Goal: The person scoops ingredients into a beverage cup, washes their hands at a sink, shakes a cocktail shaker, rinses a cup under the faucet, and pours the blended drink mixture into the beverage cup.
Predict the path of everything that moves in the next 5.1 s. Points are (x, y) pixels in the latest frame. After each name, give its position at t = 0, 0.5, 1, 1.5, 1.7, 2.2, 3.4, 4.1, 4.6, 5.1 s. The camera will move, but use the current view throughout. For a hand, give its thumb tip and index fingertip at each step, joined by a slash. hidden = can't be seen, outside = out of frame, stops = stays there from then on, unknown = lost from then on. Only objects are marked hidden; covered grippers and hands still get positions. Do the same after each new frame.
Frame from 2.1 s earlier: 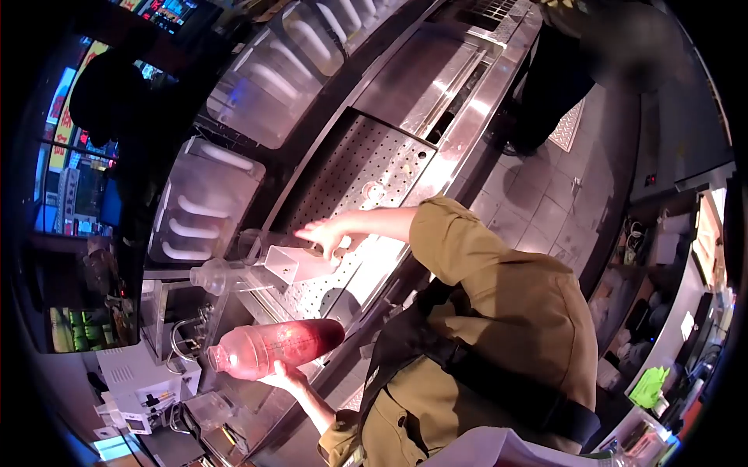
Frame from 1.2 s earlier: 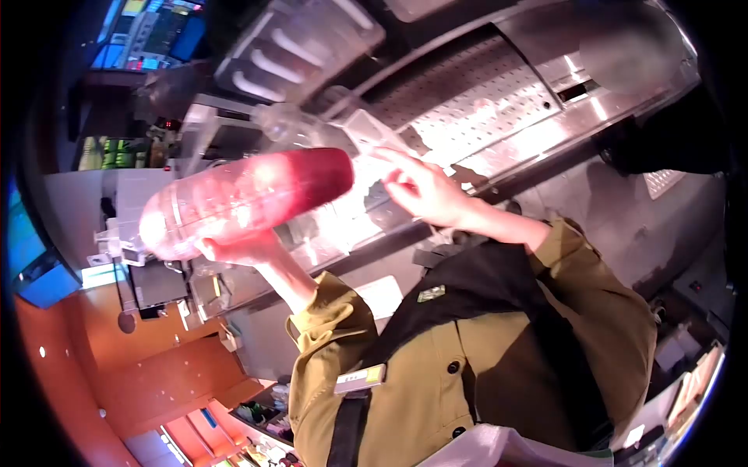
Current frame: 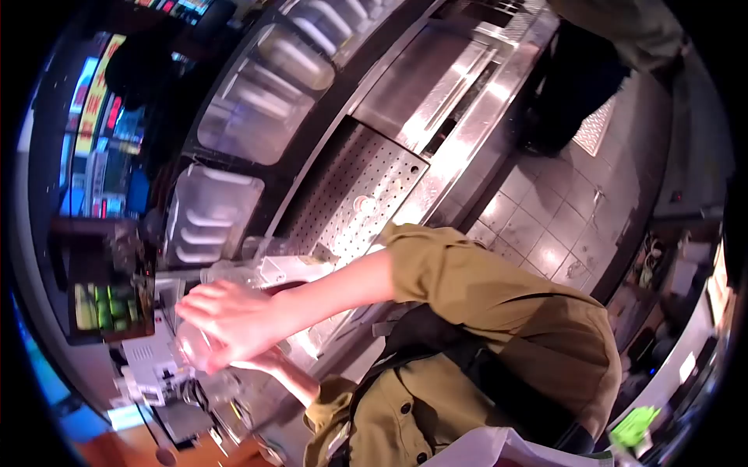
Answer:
clear shaker body with red drink: (271, 306) (256, 344) (246, 322) (244, 316) (241, 318) (233, 327) (323, 282) (306, 262) (306, 234) (371, 162)
clear domed shaker lid: (201, 339) (207, 325) (212, 287) (264, 239) (271, 240) (290, 232) (382, 199) (387, 196) stops
translucent sliding cabinet panel: hidden hidden hidden hidden hidden hidden (364, 5) (364, 5) outside outside
left hand: (230, 349)/(209, 327) (246, 345)/(210, 333) (252, 328)/(215, 295) (250, 326)/(213, 290) (262, 336)/(215, 303) (232, 338)/(202, 321) (297, 297)/(246, 315) (297, 268)/(241, 292) (307, 242)/(248, 275) (377, 153)/(314, 232)
right hand: (213, 359)/(191, 310) (203, 351)/(203, 326) (190, 309)/(197, 289) (245, 239)/(249, 236) (253, 239)/(253, 241) (276, 226)/(275, 243) (375, 181)/(375, 147) (279, 106)/(307, 78) outside outside

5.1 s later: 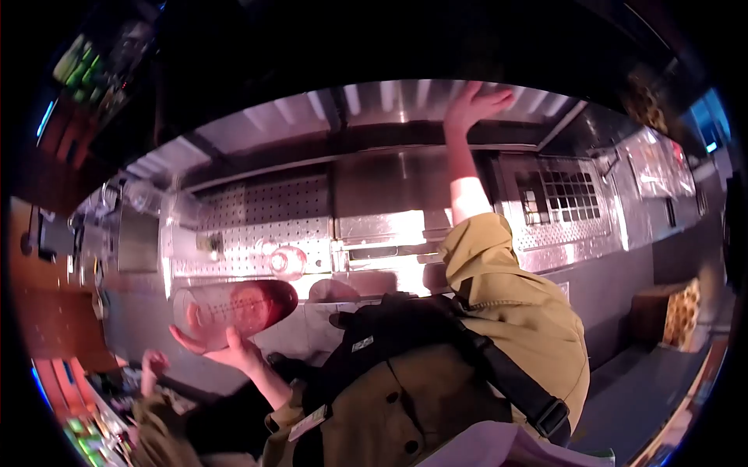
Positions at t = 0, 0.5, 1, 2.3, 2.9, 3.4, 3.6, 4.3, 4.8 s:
clear shaker body with red drink: (234, 312) (240, 336) (243, 320) (238, 314) (234, 330) (213, 333) (204, 327) (182, 325) (177, 322)
translucent sliding cabinet panel: (503, 107) (420, 89) (413, 89) (446, 92) hidden hidden hidden hidden hidden
left hand: (229, 329)/(172, 325) (252, 344)/(194, 348) (249, 332)/(189, 334) (246, 320)/(192, 330) (260, 334)/(200, 343) (235, 333)/(190, 345) (224, 325)/(178, 336) (192, 323)/(163, 300) (187, 322)/(161, 293)
right hand: (468, 74)/(509, 79) (350, 91)/(366, 71) (464, 118)/(475, 122) (426, 104)/(417, 76) (305, 117)/(285, 95) (285, 93)/(277, 64) (279, 94)/(273, 65) (255, 126)/(254, 94) (255, 127)/(254, 93)

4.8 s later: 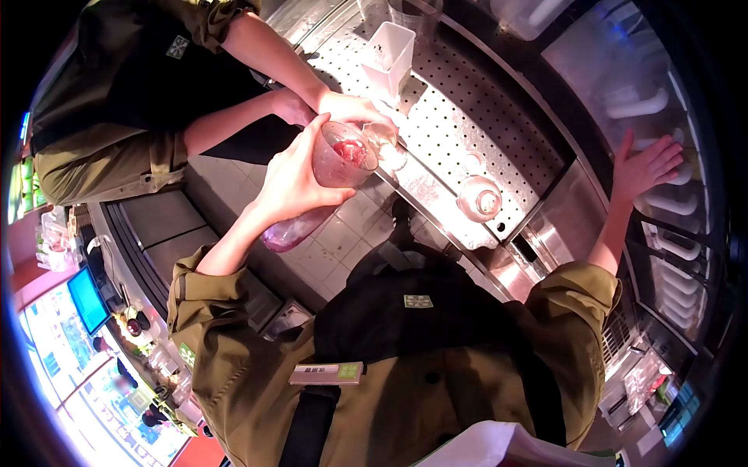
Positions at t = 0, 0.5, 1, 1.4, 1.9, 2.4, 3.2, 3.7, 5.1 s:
clear shaker body with red drink: (325, 177) (327, 179) (331, 177) (337, 179) (386, 214) (427, 147) (441, 147) (429, 141) (423, 132)
left hand: (347, 192)/(324, 111) (348, 193)/(330, 111) (351, 191)/(333, 109) (351, 196)/(322, 118) (398, 231)/(305, 170) (451, 166)/(367, 120) (459, 152)/(385, 123) (453, 176)/(383, 152) (451, 174)/(416, 143)

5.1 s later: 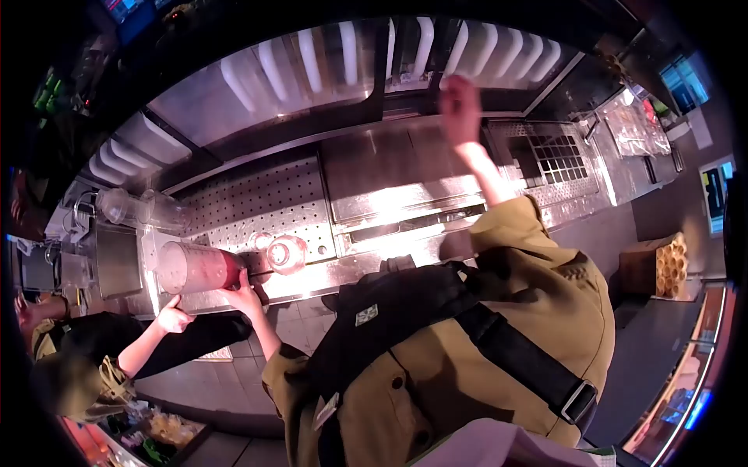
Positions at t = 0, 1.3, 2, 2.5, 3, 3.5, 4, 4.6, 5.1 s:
translucent sliding cabinet panel: (134, 154) (134, 154) (134, 154) (134, 154) (134, 154) (153, 142) (185, 139) (197, 146) (202, 158)
left hand: (244, 268)/(212, 275) (342, 249)/(338, 236) (218, 366)/(211, 359) (101, 233)/(103, 229) (96, 221)/(107, 205) (105, 210)/(121, 199) (131, 190)/(140, 182) (148, 180)/(156, 172) (140, 193)/(147, 184)
right hand: (446, 93)/(448, 79) (363, 102)/(367, 96) (357, 127)/(363, 113) (148, 152)/(124, 139) (138, 160)/(119, 148) (157, 147)/(140, 137) (214, 121)/(218, 110) (220, 115)/(224, 121) (240, 122)/(241, 117)

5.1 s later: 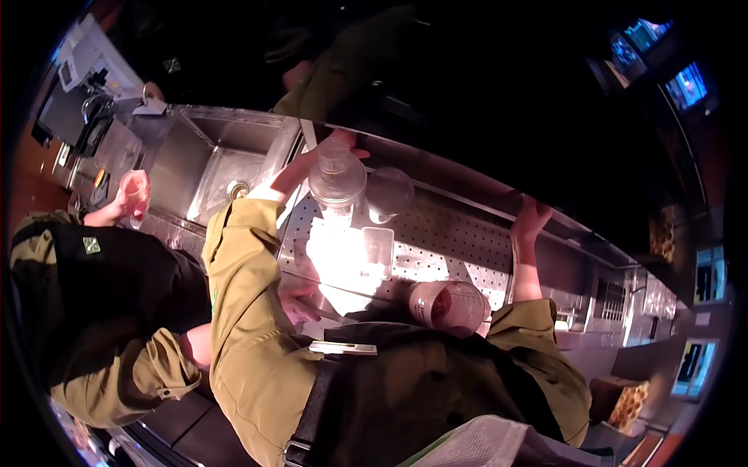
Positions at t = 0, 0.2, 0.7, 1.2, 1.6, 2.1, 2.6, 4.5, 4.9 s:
translucent sliding cabinet panel: (438, 169) (439, 165) (448, 155) (447, 142) (447, 138) (454, 135) (411, 130) hidden hidden
left hand: (348, 149)/(359, 144) (347, 148)/(357, 142) (353, 144)/(362, 138) (352, 147)/(360, 140) (338, 155)/(346, 147) (333, 156)/(341, 148) (323, 154)/(329, 144) (357, 318)/(357, 308) (403, 334)/(396, 323)
right hand: (527, 193)/(529, 190) (515, 194)/(520, 191) (515, 189)/(523, 185) (506, 191)/(513, 186) (505, 190)/(512, 188) (489, 201)/(496, 197) (459, 191)/(466, 192) (499, 179)/(502, 147) (481, 328)/(484, 290)

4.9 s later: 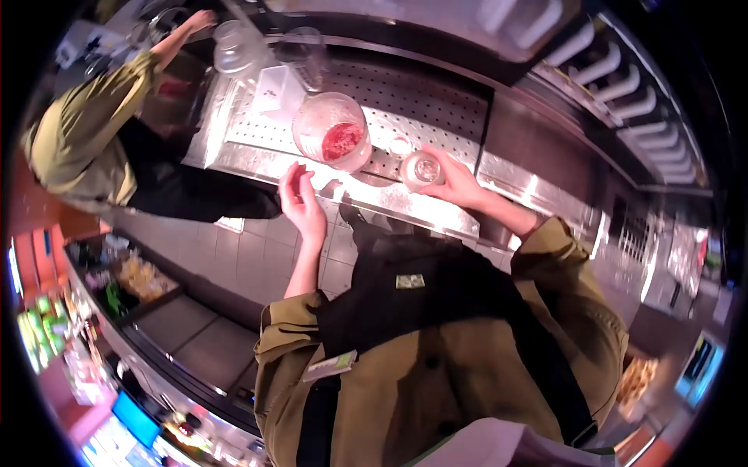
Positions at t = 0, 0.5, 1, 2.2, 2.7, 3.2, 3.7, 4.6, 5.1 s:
clear shaker body with red drink: (332, 132) (332, 132) (332, 132) (320, 128) (324, 127) (329, 109) (334, 128) (224, 208) (213, 201)
clear domed shaker lid: (423, 172) (356, 83) (285, 80) (289, 101) (298, 101) (401, 70) (433, 101) (403, 98) (403, 98)
small clear measuring cup: (90, 97) (90, 97) (90, 97) (90, 97) (90, 97) hidden hidden (282, 172) (265, 177)
left hand: (304, 177)/(296, 164) (288, 171)/(277, 149) (311, 178)/(288, 157) (357, 152)/(323, 139) (354, 162)/(328, 145) (367, 153)/(305, 135) (374, 153)/(301, 129) (234, 240)/(197, 190) (215, 230)/(195, 178)
right hand: (423, 194)/(427, 147) (390, 87)/(371, 40) (327, 60)/(315, 33) (310, 73)/(301, 40) (311, 100)/(298, 65) (408, 58)/(416, 38) (417, 104)/(433, 84) (280, 176)/(280, 155) (260, 170)/(255, 154)

